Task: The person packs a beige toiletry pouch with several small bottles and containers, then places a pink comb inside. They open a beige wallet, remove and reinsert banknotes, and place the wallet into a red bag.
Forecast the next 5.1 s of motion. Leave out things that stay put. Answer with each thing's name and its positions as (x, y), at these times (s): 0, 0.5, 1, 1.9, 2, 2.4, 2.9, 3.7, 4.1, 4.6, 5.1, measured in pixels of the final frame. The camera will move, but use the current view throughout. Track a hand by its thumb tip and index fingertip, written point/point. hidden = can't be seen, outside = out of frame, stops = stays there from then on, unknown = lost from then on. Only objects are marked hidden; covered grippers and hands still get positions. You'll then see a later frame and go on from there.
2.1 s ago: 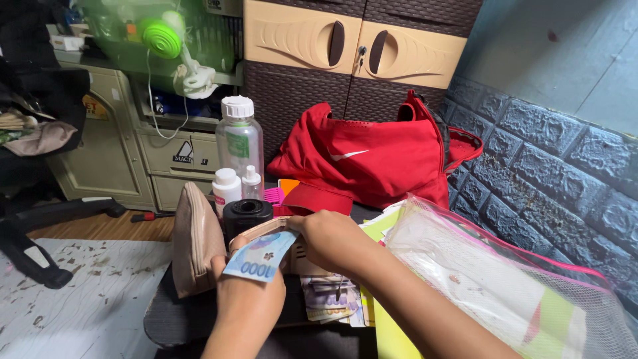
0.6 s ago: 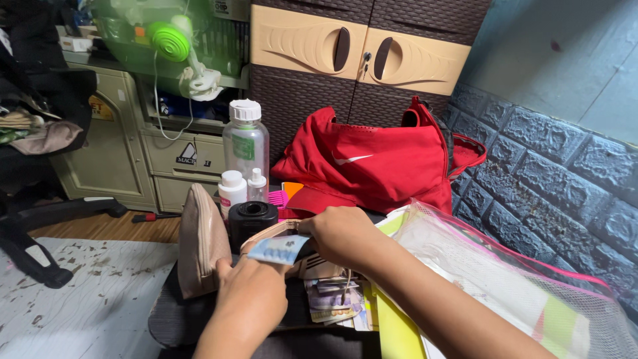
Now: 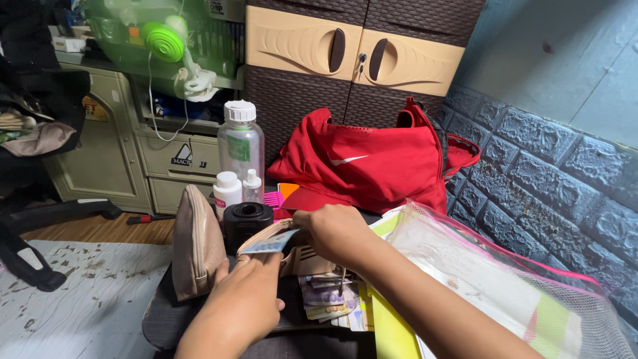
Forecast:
blue 1000-peso banknote: (271, 243) (280, 232) (277, 230) (275, 233) (275, 234) (272, 243) (272, 242) hidden hidden (292, 232) (290, 232)
left hand: (279, 307)/(272, 257) (274, 252)/(270, 245) (259, 240)/(257, 239) (271, 255)/(257, 232) (268, 257)/(255, 229) (268, 257)/(250, 228) (266, 254)/(257, 226) (273, 238)/(274, 239) (273, 242)/(272, 241) (270, 233)/(271, 233) (265, 237)/(266, 237)
right hand: (304, 233)/(299, 222) (313, 227)/(305, 223) (310, 227)/(300, 217) (311, 227)/(309, 220) (311, 228)/(311, 224) (305, 238)/(303, 238) (306, 238)/(297, 233) (317, 228)/(314, 224) (325, 231)/(319, 225) (323, 228)/(326, 225) (323, 226)/(320, 221)

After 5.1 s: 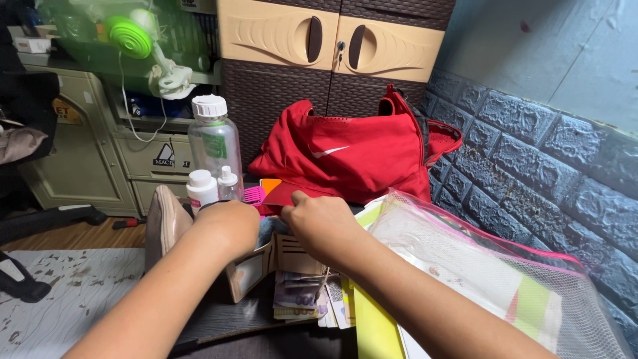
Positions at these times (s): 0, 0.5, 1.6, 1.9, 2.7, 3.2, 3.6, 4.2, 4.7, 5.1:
beige wallet: (275, 254) (274, 253) (273, 253) (272, 251) (271, 252) (269, 251) (269, 242) (282, 239) stops
left hand: (239, 237)/(241, 236) (237, 236)/(238, 232) (241, 238)/(243, 233) (239, 245)/(240, 241) (234, 247)/(241, 242) (269, 221)/(250, 225) (248, 220)/(241, 209) (273, 253)/(276, 218) (274, 279)/(272, 220) (259, 260)/(271, 218)
right hand: (298, 223)/(295, 217) (300, 224)/(305, 223) (301, 229)/(301, 227) (297, 230)/(296, 229) (274, 235)/(292, 223) (282, 241)/(284, 228) (297, 283)/(300, 274) (300, 281)/(303, 278) (294, 279)/(300, 271) (290, 257)/(292, 250)

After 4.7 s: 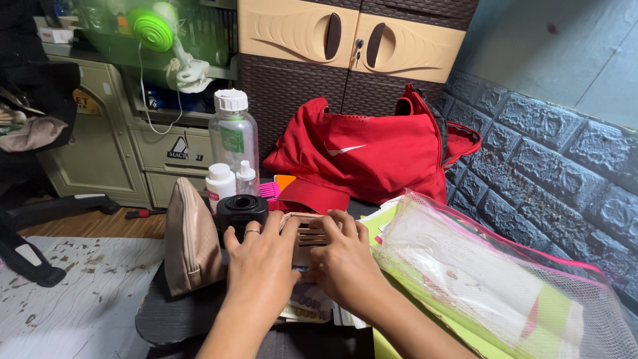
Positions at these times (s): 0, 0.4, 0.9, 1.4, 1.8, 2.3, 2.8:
beige wallet: (305, 239) (303, 239) (312, 260) (308, 257) (308, 257) (308, 247) (304, 257)
blue 1000-peso banknote: (301, 270) (308, 273) (326, 221) (311, 224) (309, 188) (288, 178) (273, 218)
left hand: (294, 276)/(294, 218) (280, 257)/(293, 216) (305, 243)/(302, 200) (272, 231)/(277, 222) (279, 215)/(267, 192) (287, 245)/(291, 232) (268, 264)/(285, 255)
right hand: (313, 277)/(319, 269) (312, 255)/(314, 248) (338, 195)/(345, 187) (339, 205)/(348, 191) (333, 192)/(335, 190) (323, 204)/(322, 185) (305, 240)/(311, 229)

